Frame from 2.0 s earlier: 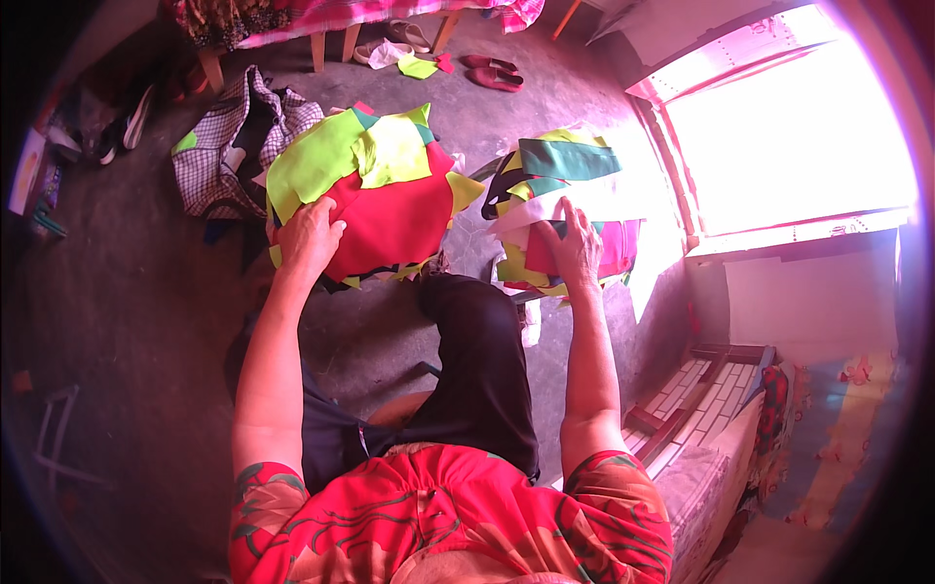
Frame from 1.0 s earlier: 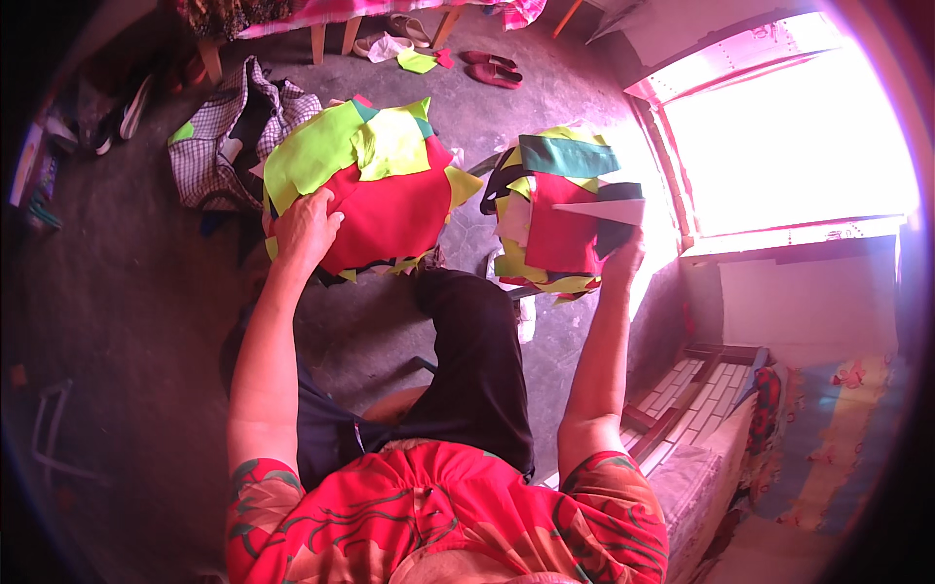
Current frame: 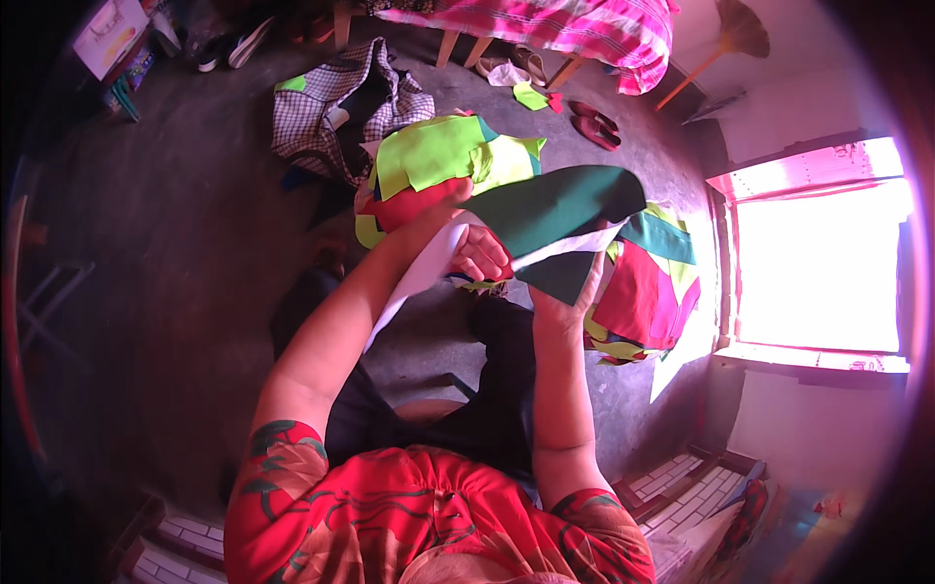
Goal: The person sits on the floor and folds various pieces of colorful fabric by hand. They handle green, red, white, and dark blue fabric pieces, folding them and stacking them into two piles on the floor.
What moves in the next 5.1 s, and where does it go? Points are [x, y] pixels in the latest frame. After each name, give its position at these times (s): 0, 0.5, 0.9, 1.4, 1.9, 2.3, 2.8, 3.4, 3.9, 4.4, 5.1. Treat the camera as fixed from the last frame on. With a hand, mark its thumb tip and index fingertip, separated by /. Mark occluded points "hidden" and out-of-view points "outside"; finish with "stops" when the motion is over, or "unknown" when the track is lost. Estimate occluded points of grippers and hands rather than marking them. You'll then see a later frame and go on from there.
white fabric piece: [431, 263] [454, 261] [441, 226] [449, 213] [461, 212] [475, 208] [461, 213] stops
dark green triangular fabric piece: [555, 204] [527, 236] [519, 209] [514, 221] [552, 231] [534, 210] [490, 224] [475, 204] [473, 220] [521, 160] [538, 164]
left hand: [471, 201]/[505, 226] [438, 248]/[452, 227] [413, 202]/[415, 192] [408, 199]/[410, 181] [417, 201]/[413, 185] [459, 229]/[452, 205] [473, 206]/[468, 187] [464, 205]/[468, 192] [443, 180]/[440, 171] stops
right hand: [605, 231]/[588, 204] [574, 227]/[561, 211] [569, 216]/[562, 199] [564, 215]/[559, 208] [586, 215]/[602, 212] [561, 209]/[565, 200] [520, 224]/[525, 202] [474, 224]/[481, 211] [505, 211]/[498, 207] [561, 171]/[571, 163] [505, 208]/[527, 175]

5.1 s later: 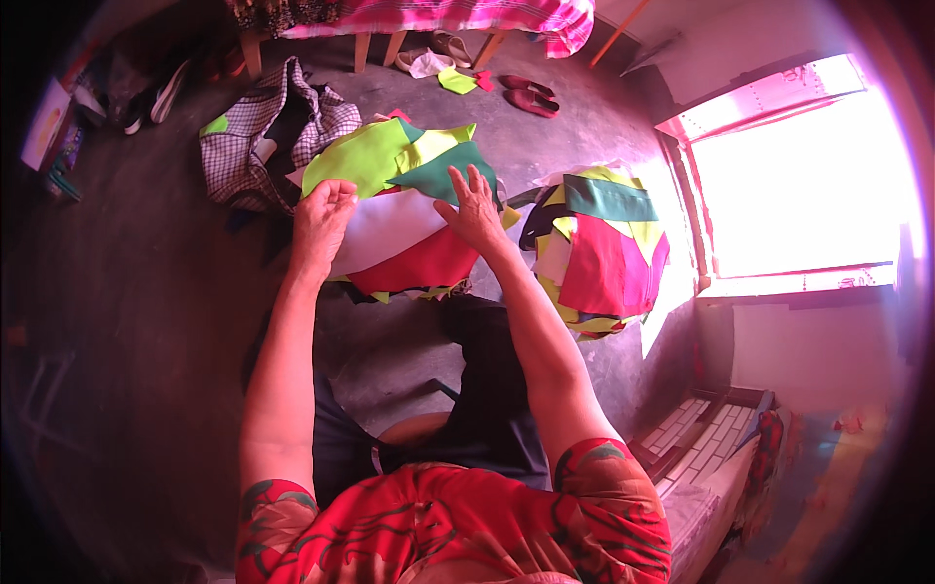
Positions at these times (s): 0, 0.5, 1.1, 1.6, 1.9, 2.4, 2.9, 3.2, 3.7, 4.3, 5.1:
long dark green fabric strip: [609, 199] [616, 200] [616, 197] [600, 138] [433, 200] [419, 206] [408, 203] [407, 205] [400, 203] [418, 201] [364, 233]
left hand: [356, 198]/[355, 191] [354, 202]/[353, 196] [351, 204]/[350, 198] [379, 208]/[381, 203] [399, 215]/[403, 225] [377, 223]/[367, 232] [349, 196]/[348, 205] [357, 194]/[368, 192] [352, 202]/[361, 191] [349, 214]/[347, 205] [356, 195]/[365, 191]
right hand: [438, 207]/[453, 168] [569, 201]/[588, 180] [573, 196]/[579, 200] [609, 157]/[598, 154] [410, 219]/[413, 211] [364, 252]/[362, 231] [386, 229]/[365, 246] [425, 206]/[378, 204] [481, 182]/[444, 164] [512, 174]/[492, 153] [361, 253]/[358, 238]

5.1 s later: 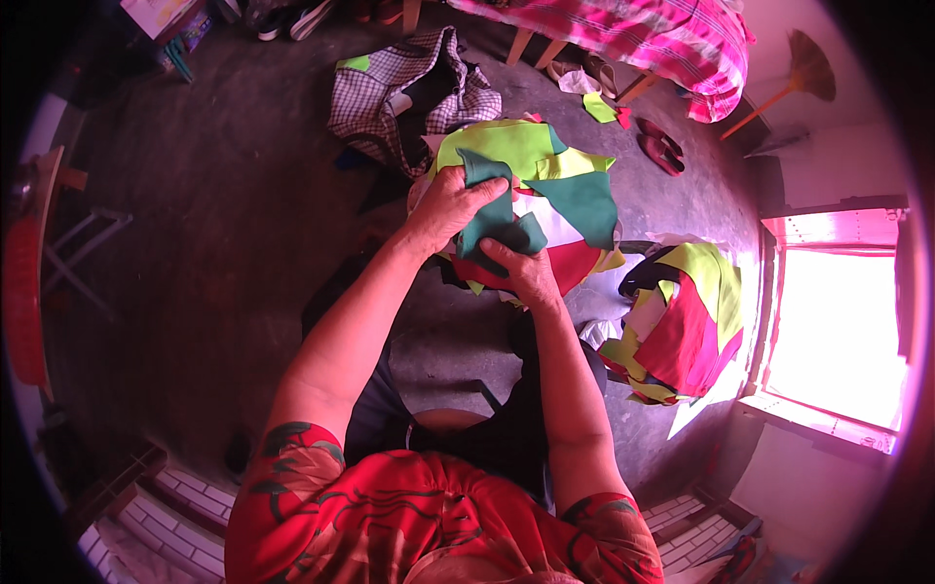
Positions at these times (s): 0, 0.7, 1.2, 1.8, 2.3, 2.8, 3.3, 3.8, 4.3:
long dark green fabric strip: [494, 222] [485, 223] [501, 230] [501, 229] [506, 231] [513, 224] [518, 231] [516, 233] [556, 241]
left hand: [506, 184]/[514, 183] [482, 166]/[486, 152] [513, 205]/[508, 195] [516, 215]/[512, 192] [519, 212]/[518, 190] [514, 216]/[524, 200] [520, 227]/[532, 210] [516, 234]/[528, 221] [491, 229]/[494, 222]
right hand: [485, 239]/[486, 224] [535, 216]/[520, 203] [506, 225]/[532, 182] [497, 232]/[509, 196] [536, 213]/[535, 207] [530, 222]/[528, 212] [539, 215]/[544, 203] [543, 215]/[543, 201] [643, 247]/[649, 233]

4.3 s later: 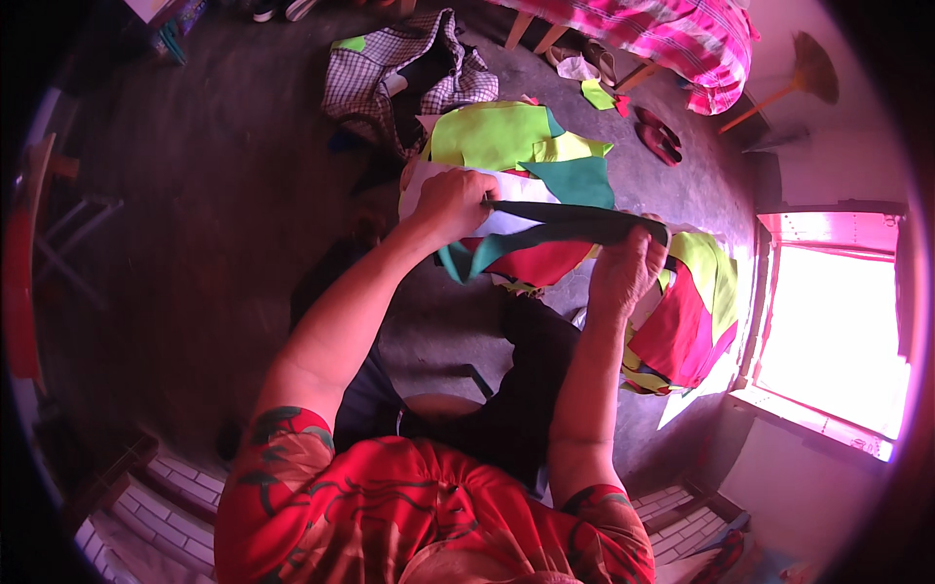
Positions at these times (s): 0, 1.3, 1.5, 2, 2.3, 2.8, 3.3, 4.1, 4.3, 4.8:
long dark green fabric strip: [552, 225] [587, 230] [585, 229] [579, 224] [575, 212] [566, 211] [546, 210] [512, 174] [509, 175] [522, 168]
left hand: [486, 210]/[489, 203] [487, 213]/[486, 213] [474, 231]/[481, 211] [470, 206]/[470, 204] [464, 182]/[455, 188] [466, 172]/[464, 169] [444, 177]/[439, 168] [443, 174]/[438, 158] [450, 177]/[444, 162] [457, 181]/[449, 166]
right hand: [641, 234]/[649, 219] [697, 260]/[700, 249] [690, 257]/[693, 246] [685, 254]/[687, 243] [683, 249]/[679, 240] [681, 250]/[677, 240] [652, 225]/[646, 219] [564, 159]/[596, 136] [508, 181]/[537, 144] [508, 183]/[535, 146]

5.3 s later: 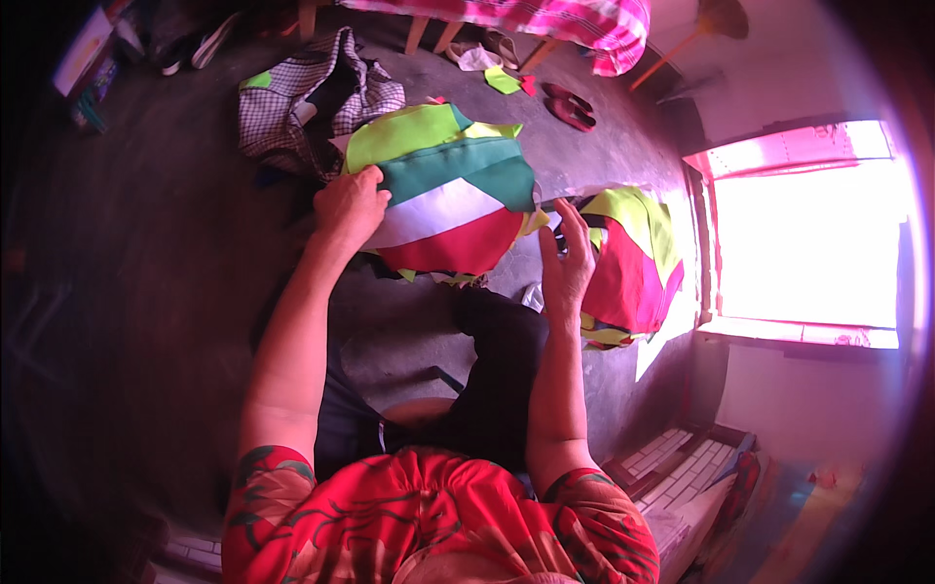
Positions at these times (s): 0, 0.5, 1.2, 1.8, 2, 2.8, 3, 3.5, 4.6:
neon yellow fabric piece: [637, 218] [637, 218] [635, 213] [640, 223] [688, 250] [435, 196] [443, 187] [433, 189] [407, 164]
neon yellow pointed fabric piece: hidden hidden hidden hidden hidden [475, 275] [478, 270] [443, 278] [442, 262]
right hand: [542, 231]/[557, 203] [651, 263]/[662, 251] [649, 251]/[653, 248] [682, 251]/[681, 249] [719, 260]/[716, 251] [479, 223]/[480, 194] [462, 219]/[479, 191] [506, 196]/[456, 189] [473, 192]/[449, 190]

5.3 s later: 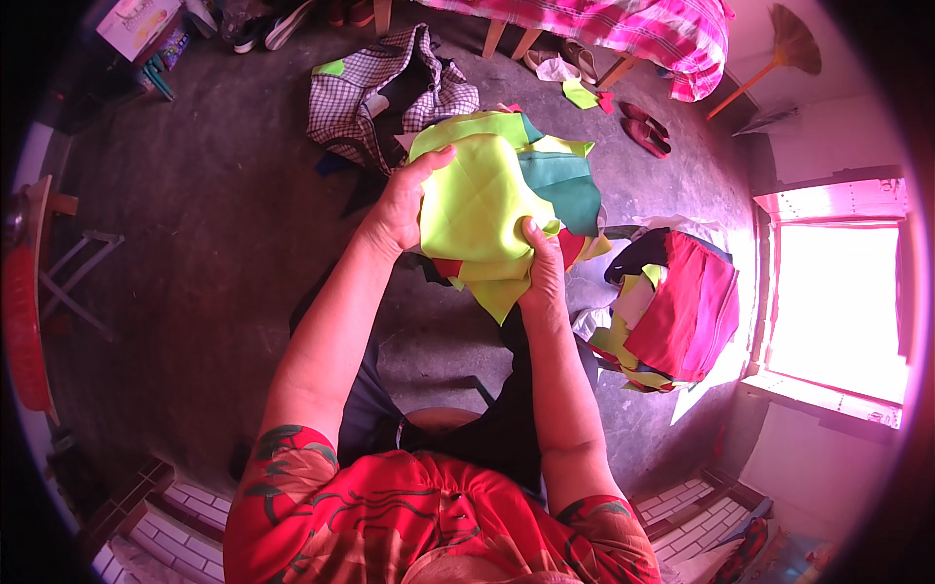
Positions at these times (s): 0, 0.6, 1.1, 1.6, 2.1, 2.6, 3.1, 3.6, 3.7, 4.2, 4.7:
neon yellow fabric piece: [476, 201] [489, 194] [491, 192] [475, 188] [512, 150] [544, 145] [535, 158] stops
neon yellow pointed fabric piece: [497, 289] [504, 290] [502, 289] [504, 279] [542, 201] [571, 209] [565, 220] [521, 263] [514, 257] [513, 233] [556, 213]
left hand: [449, 148]/[481, 150] [449, 151]/[463, 137] [443, 145]/[456, 135] [445, 146]/[455, 137] [431, 137]/[430, 130] [441, 143]/[444, 143] [453, 148]/[457, 147] [508, 219]/[507, 200] [514, 240]/[513, 211] [519, 213]/[515, 206] [503, 184]/[491, 166]
right hand: [528, 222]/[520, 201] [532, 216]/[539, 203] [532, 217]/[536, 204] [531, 212]/[531, 200] [569, 142]/[566, 140] [580, 172]/[581, 174] [597, 184]/[591, 188] [563, 240]/[560, 216] [554, 232]/[552, 209] [555, 223]/[545, 204] [583, 221]/[584, 203]

